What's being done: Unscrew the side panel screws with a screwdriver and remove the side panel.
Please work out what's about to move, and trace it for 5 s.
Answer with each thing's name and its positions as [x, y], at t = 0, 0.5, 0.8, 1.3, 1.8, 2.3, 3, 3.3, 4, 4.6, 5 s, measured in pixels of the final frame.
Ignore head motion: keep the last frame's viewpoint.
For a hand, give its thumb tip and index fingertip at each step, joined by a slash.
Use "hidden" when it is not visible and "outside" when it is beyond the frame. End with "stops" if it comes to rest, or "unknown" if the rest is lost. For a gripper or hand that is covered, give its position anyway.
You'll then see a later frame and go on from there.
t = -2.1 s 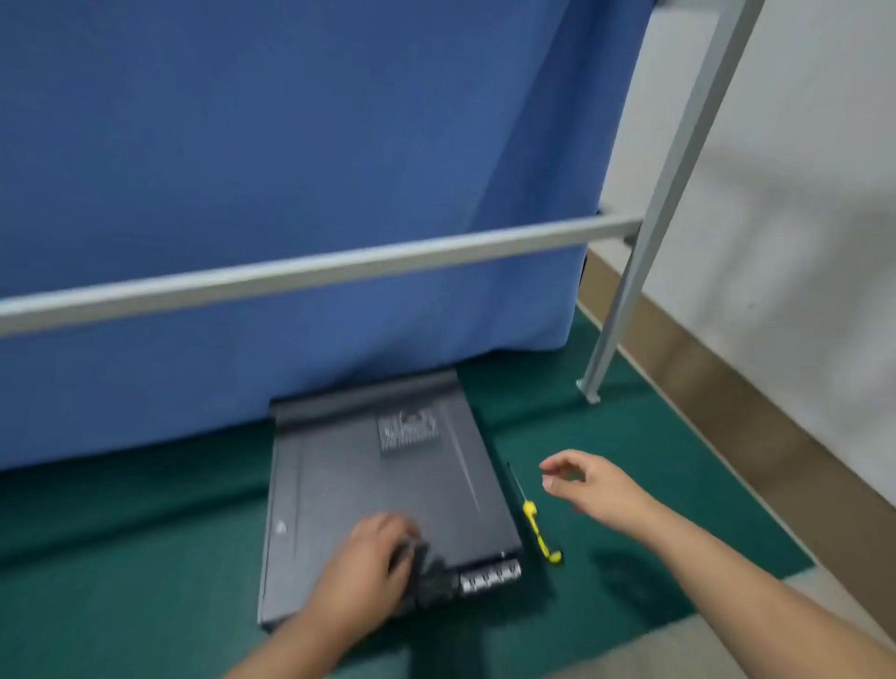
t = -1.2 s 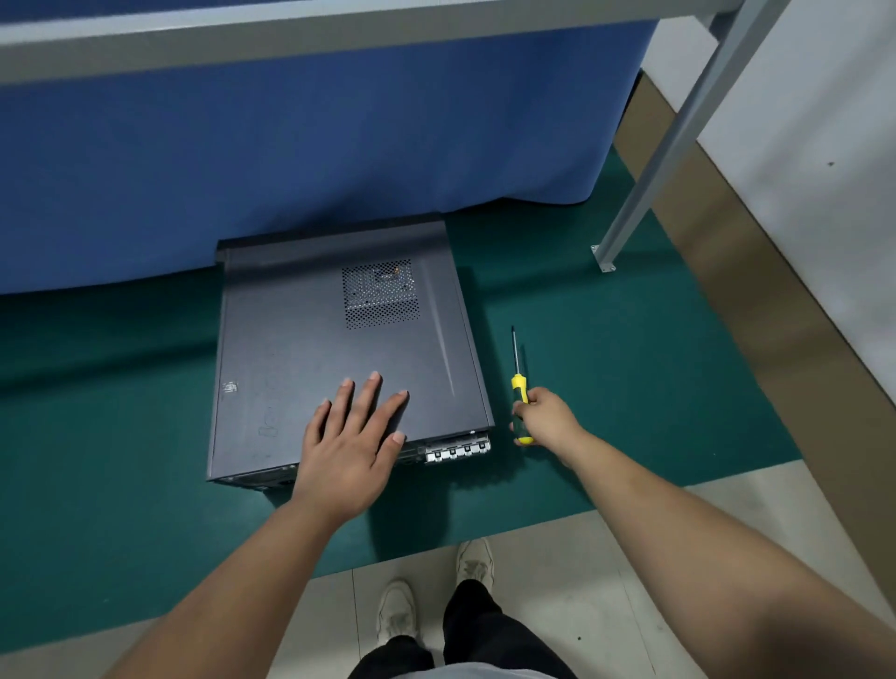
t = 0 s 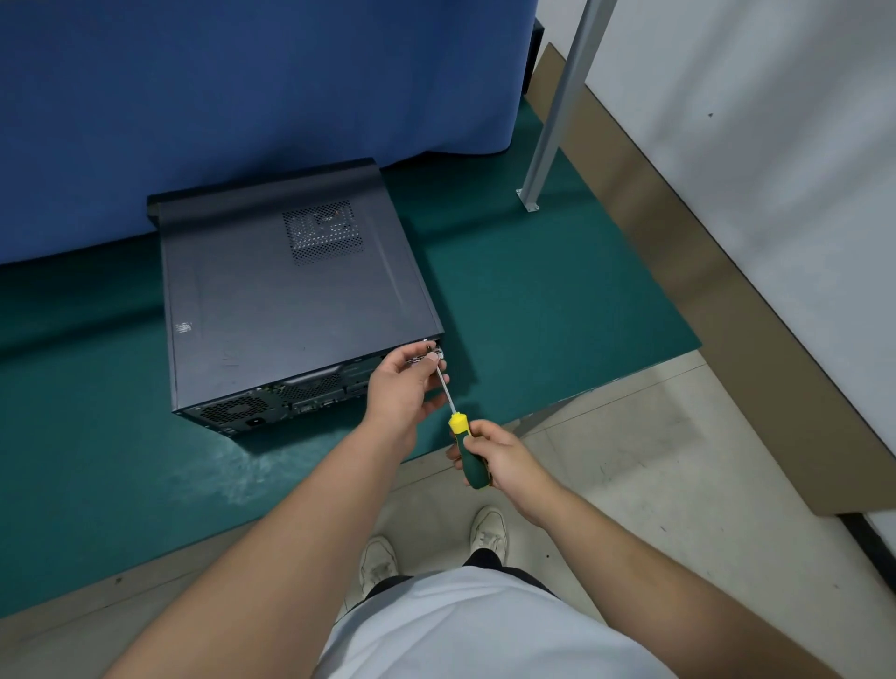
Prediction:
left hand: [433, 361]/[434, 351] [432, 360]/[429, 353] [433, 356]/[429, 350] [431, 354]/[428, 349] [428, 354]/[430, 351] [456, 377]/[442, 375] [453, 377]/[445, 379] [459, 383]/[456, 391] [459, 383]/[448, 393] [426, 365]/[437, 359] [431, 344]/[434, 348]
right hand: [468, 442]/[454, 440] [464, 432]/[452, 434] [466, 428]/[453, 430] [462, 428]/[452, 426] [452, 426]/[456, 423] [448, 428]/[469, 423] [448, 429]/[453, 438] [456, 419]/[450, 435] [448, 432]/[460, 437] [450, 434]/[459, 437] [452, 433]/[450, 438]

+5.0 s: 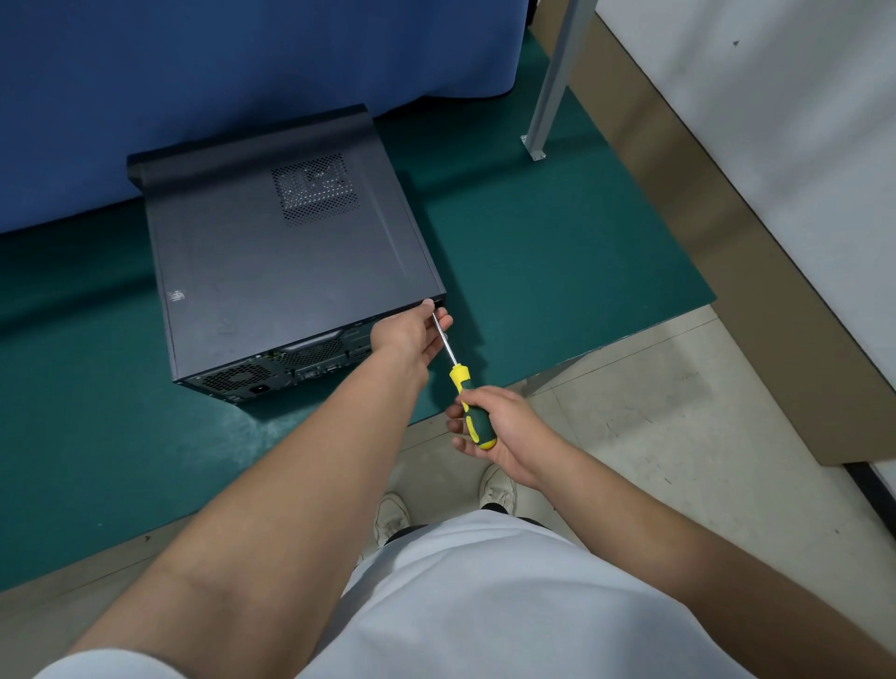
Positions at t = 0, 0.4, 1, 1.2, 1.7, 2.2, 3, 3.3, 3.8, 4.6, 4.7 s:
yellow and green screwdriver: [461, 375] [459, 376] [448, 377] [444, 317] [406, 259] [486, 164] [488, 142] [497, 140] [445, 178] [275, 426] [282, 432]
small silver screw: [430, 304] [430, 302] [400, 303] [388, 322] [371, 292] hidden hidden [482, 150] stops
left hand: [432, 306]/[436, 310] [429, 305]/[436, 311] [390, 304]/[393, 305] [380, 322]/[378, 325] [366, 294]/[358, 293] [386, 180]/[385, 161] [383, 142]/[384, 145] [383, 143]/[384, 147] [379, 164]/[382, 155] [227, 365]/[234, 358] [235, 375]/[240, 368]
right hand: [457, 396]/[455, 402] [460, 398]/[455, 405] [429, 396]/[441, 397] [408, 323]/[410, 339] [371, 290]/[381, 290] [470, 189]/[467, 188] [489, 150]/[491, 158] [488, 149]/[492, 155] [436, 182]/[438, 203] [267, 426]/[272, 433] [275, 432]/[278, 440]

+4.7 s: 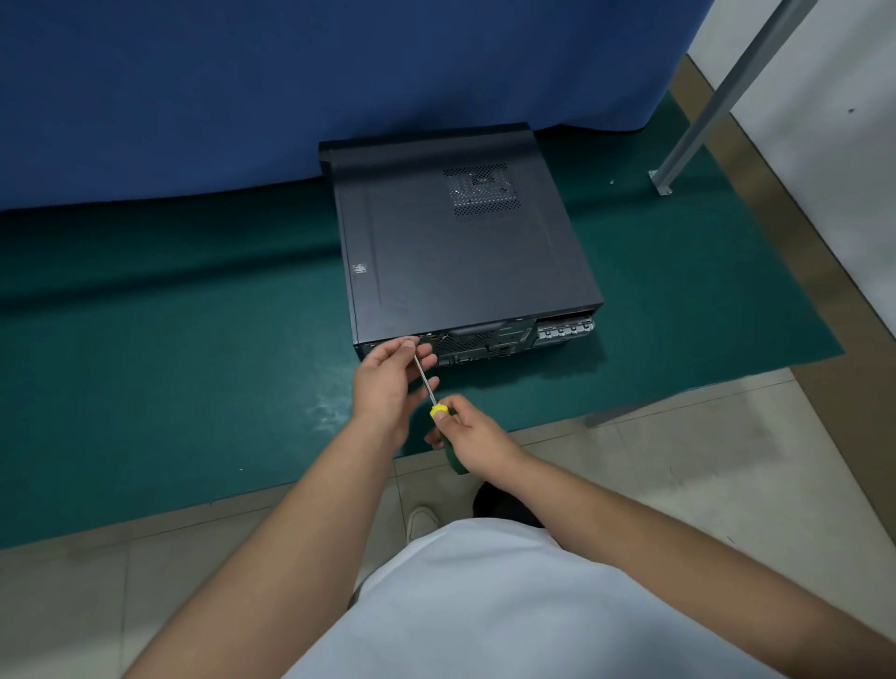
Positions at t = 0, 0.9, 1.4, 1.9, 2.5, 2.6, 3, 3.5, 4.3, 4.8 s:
left hand: [411, 349]/[417, 343] [430, 351]/[430, 344] [450, 368]/[439, 364] [446, 370]/[436, 371] [453, 371]/[440, 378] [452, 373]/[439, 380] [441, 371]/[442, 372] [431, 381]/[449, 378] [434, 335]/[433, 343] [424, 329]/[425, 336]
right hand: [435, 409]/[432, 418] [447, 413]/[441, 421] [423, 410]/[449, 420] [419, 412]/[452, 417] [422, 430]/[436, 431] [419, 428]/[432, 429] [432, 436]/[419, 445] [434, 437]/[420, 444] [430, 427]/[438, 433] [435, 423]/[436, 428]

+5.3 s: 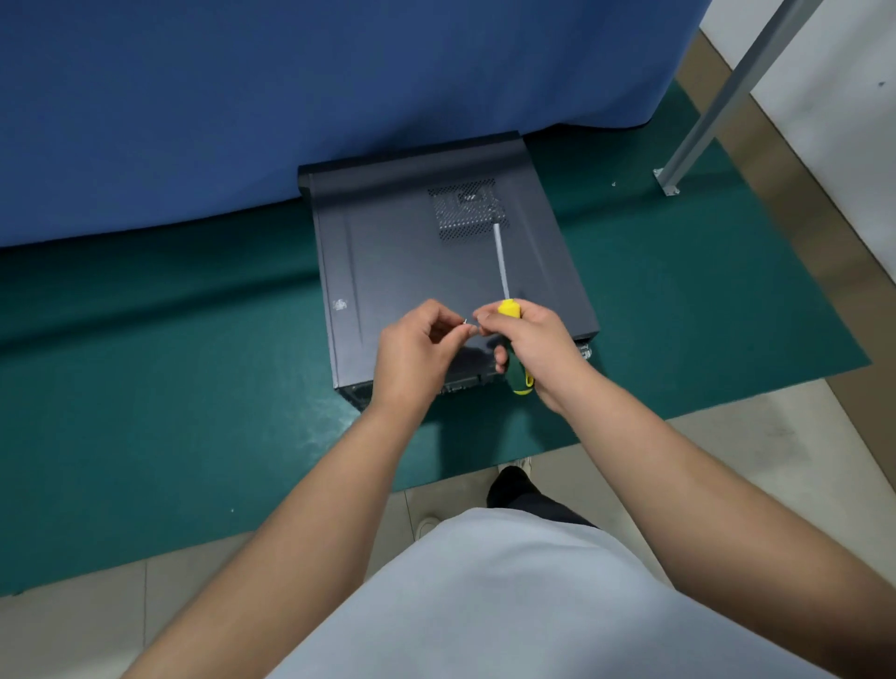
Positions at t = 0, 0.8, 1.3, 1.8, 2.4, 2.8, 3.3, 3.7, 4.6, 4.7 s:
yellow and green screwdriver: [510, 309] [649, 164] [646, 144] [634, 153] [642, 142] [643, 142] [560, 175] [558, 174] [567, 204] [567, 204]
small silver screw: [466, 322] hidden hidden hidden hidden hidden [631, 183] stops
left hand: [473, 326]/[462, 328] [560, 197]/[552, 187] [545, 164]/[539, 179] [544, 163]/[539, 180] [540, 162]/[537, 179] [541, 162]/[538, 180] [541, 160]/[536, 178] [540, 162]/[535, 181] [472, 296]/[469, 273] [453, 337]/[446, 303]
right hand: [482, 314]/[480, 316] [608, 215]/[607, 217] [633, 179]/[635, 186] [623, 187]/[620, 190] [634, 177]/[635, 181] [615, 180]/[622, 192] [546, 213]/[552, 217] [538, 215]/[552, 217] [519, 307]/[522, 260] [505, 340]/[508, 279]

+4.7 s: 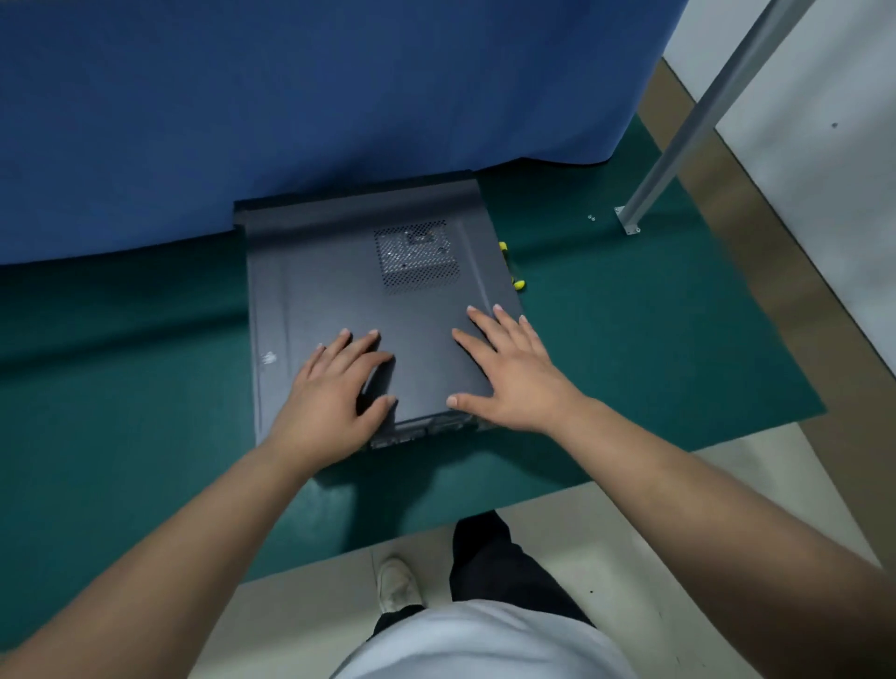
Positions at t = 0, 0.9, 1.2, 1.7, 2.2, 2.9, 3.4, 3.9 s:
gray vented side panel: [381, 305] [381, 305] [385, 302] [381, 301] [396, 289] [683, 237] [782, 265] [689, 300]
left hand: [391, 394]/[388, 352] [380, 433]/[354, 350] [378, 435]/[359, 348] [373, 424]/[351, 332] [373, 412]/[351, 321] [659, 395]/[613, 294] outside/[807, 198] [687, 291]/[673, 267]
right hand: [449, 396]/[456, 326] [451, 418]/[446, 336] [452, 415]/[444, 336] [453, 410]/[450, 316] [520, 316]/[505, 297] outside outside [775, 322]/[762, 324]

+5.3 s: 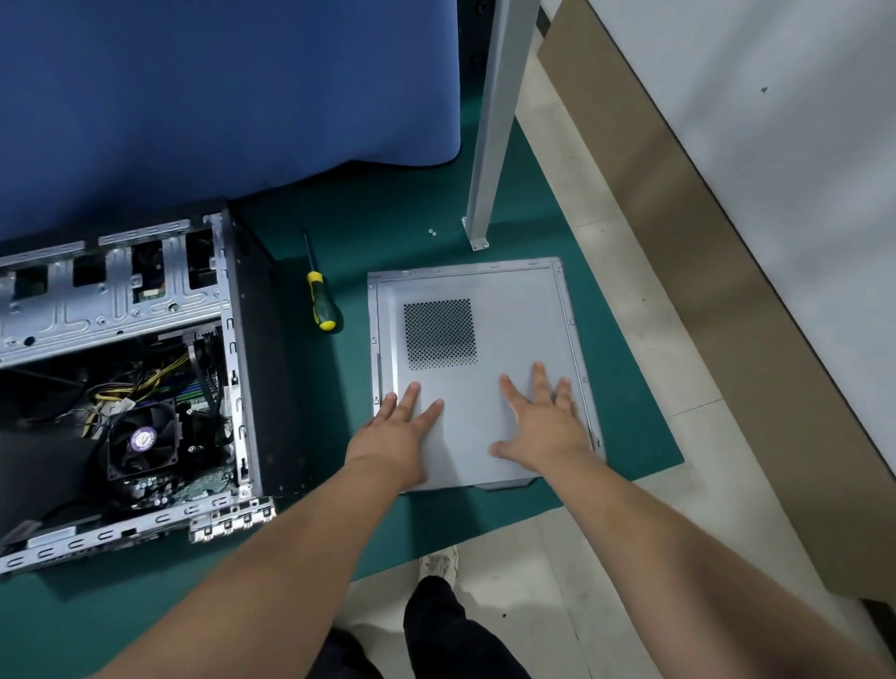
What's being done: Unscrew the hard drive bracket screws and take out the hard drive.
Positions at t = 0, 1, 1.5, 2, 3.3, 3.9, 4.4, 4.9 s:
yellow and green screwdriver: [315, 280] [315, 280] [315, 280] [315, 280] [315, 280] [300, 284] [160, 302] [105, 331]
desktop computer case: [119, 392] [119, 392] [116, 401] [111, 441] [110, 454] stops
left hand: [407, 462]/[438, 394] [48, 403]/[53, 346] outside/[75, 299] outside/[69, 335] [95, 298]/[95, 257] [109, 302]/[101, 260] [88, 320]/[80, 267] [67, 382]/[85, 367]
right hand: [495, 445]/[507, 373] [218, 371]/[268, 332] [237, 399]/[273, 332] [237, 440]/[268, 381] [285, 325]/[307, 314] [311, 319]/[301, 291] [159, 324]/[155, 313] [72, 314]/[101, 271]

